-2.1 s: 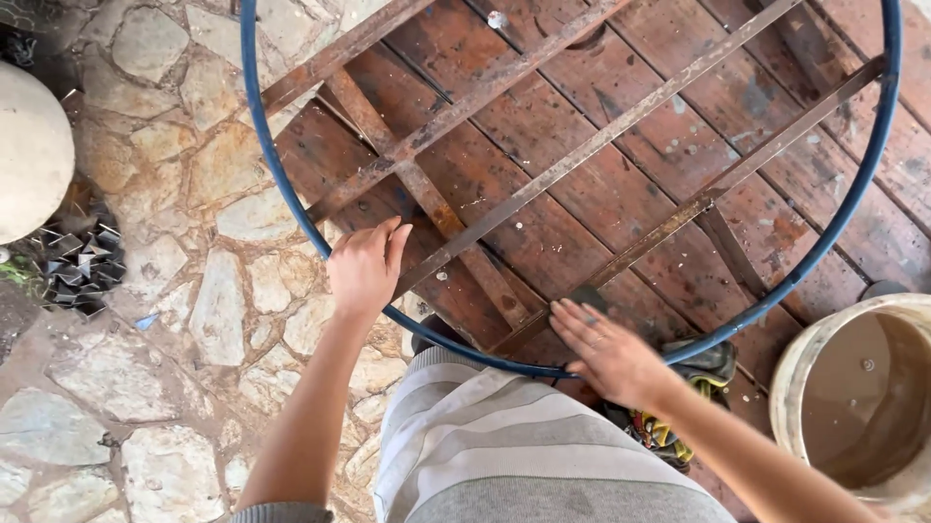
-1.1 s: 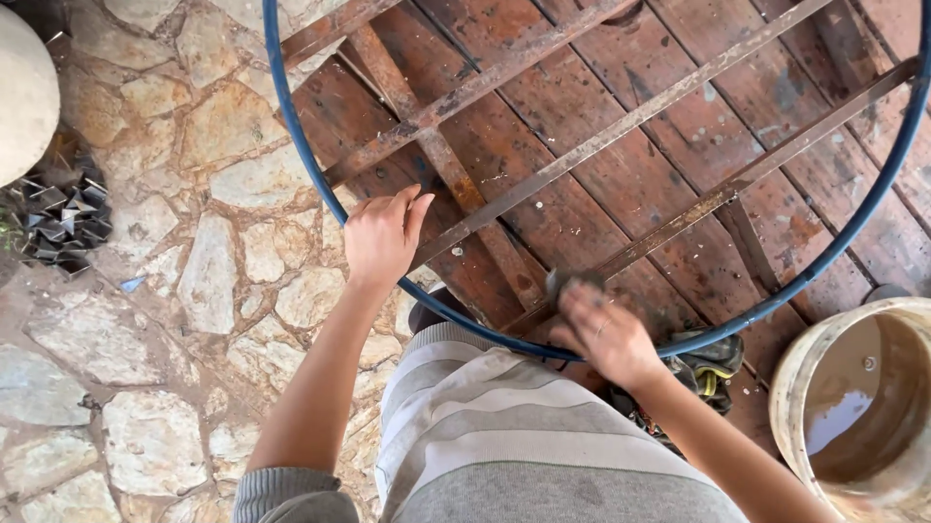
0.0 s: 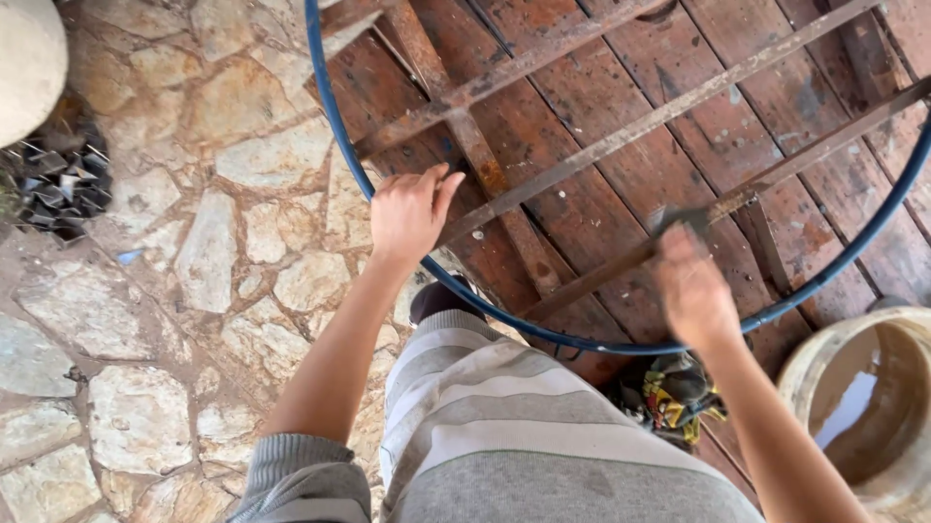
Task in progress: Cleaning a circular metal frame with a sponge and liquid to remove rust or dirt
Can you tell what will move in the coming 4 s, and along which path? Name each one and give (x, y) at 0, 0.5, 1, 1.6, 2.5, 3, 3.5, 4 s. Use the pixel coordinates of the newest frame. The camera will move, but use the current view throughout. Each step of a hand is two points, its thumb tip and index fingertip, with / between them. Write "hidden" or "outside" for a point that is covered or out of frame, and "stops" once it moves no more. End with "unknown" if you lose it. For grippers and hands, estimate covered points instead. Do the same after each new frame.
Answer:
dark abrasive sponge pad: (679, 225) (624, 259) (781, 184) (783, 221) (780, 236) (784, 228) (788, 240) (783, 250)
left hand: (460, 182)/(445, 172) (458, 178)/(445, 169) (447, 183)/(439, 176) (445, 179)/(439, 172) (440, 176)/(434, 173) (437, 174)/(432, 177) (438, 172)/(435, 171) (501, 186)/(494, 154)
right hand: (664, 266)/(665, 247) (611, 316)/(608, 278) (726, 222)/(763, 184) (736, 238)/(770, 216) (699, 227)/(767, 226) (721, 201)/(789, 225) (734, 217)/(801, 244) (709, 229)/(786, 248)

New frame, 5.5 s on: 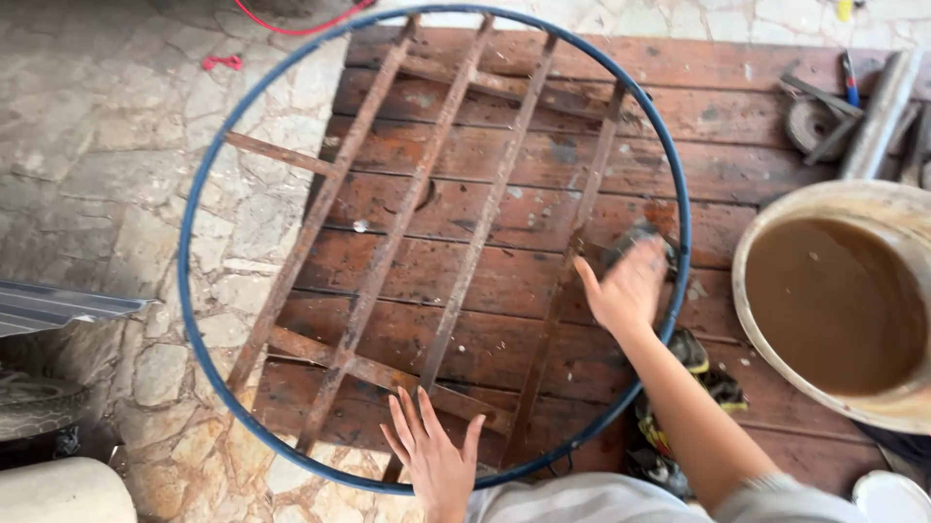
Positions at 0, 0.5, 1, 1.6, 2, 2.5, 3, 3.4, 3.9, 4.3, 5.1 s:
dark abrasive sponge pad: (640, 250) (613, 249) (627, 249) (605, 251) (571, 286) (555, 295) (578, 233) (586, 214) (611, 258) (607, 245) (620, 247)
right hand: (578, 263)/(647, 240) (550, 281)/(611, 247) (576, 260)/(643, 234) (552, 281)/(609, 238) (515, 351)/(553, 283) (518, 361)/(544, 289) (530, 283)/(571, 222) (541, 259)/(575, 209) (550, 311)/(595, 261) (559, 268)/(615, 227) (564, 285)/(617, 244)

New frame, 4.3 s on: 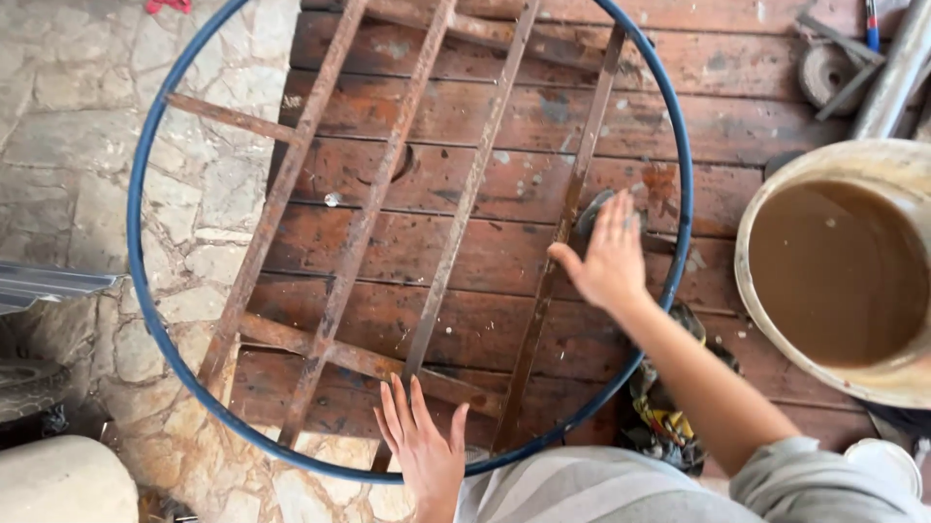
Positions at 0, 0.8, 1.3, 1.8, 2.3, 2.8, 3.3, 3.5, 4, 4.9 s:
dark abrasive sponge pad: (602, 218) (617, 221) (646, 236) (630, 214) (600, 201) (620, 223) (607, 218) (699, 200) (858, 257) (895, 255)
right hand: (550, 245)/(611, 197) (556, 264)/(613, 217) (572, 263)/(641, 224) (576, 247)/(637, 208) (543, 248)/(600, 201) (571, 249)/(595, 201) (622, 227)/(619, 198) (732, 192)/(713, 188) (810, 257)/(862, 241) outside/(926, 226)

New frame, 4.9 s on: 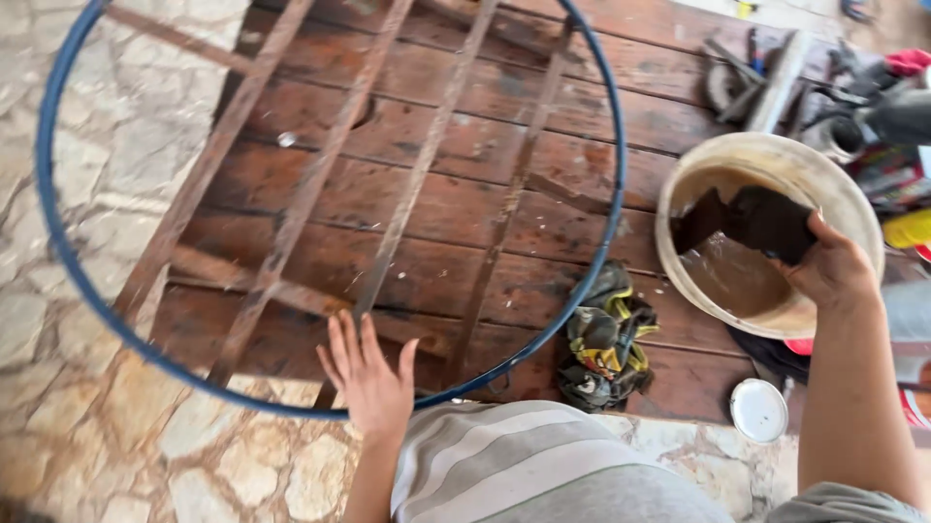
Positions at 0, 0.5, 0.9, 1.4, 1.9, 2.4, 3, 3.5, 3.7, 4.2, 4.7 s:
dark abrasive sponge pad: (771, 224) (787, 216) (678, 199) (529, 175) (488, 286) (503, 225) (493, 263) (467, 279) (460, 336) (495, 273) (467, 326)
left hand: (414, 341)/(365, 316) (411, 339)/(363, 316) (414, 338)/(364, 316) (420, 335)/(368, 317) (419, 333)/(367, 317) (424, 335)/(369, 315) (429, 338)/(372, 316) (430, 339)/(380, 317) (429, 339)/(380, 315) (507, 326)/(502, 260) (452, 351)/(481, 332)
right hand: (812, 211)/(792, 202) (810, 193)/(800, 224) (659, 202)/(636, 168) (513, 219)/(508, 180) (515, 321)/(491, 311) (516, 316)/(491, 299) (512, 308)/(493, 284) (483, 402)/(456, 376) (487, 395)/(461, 368) (564, 253)/(548, 224) (575, 414)/(571, 389)

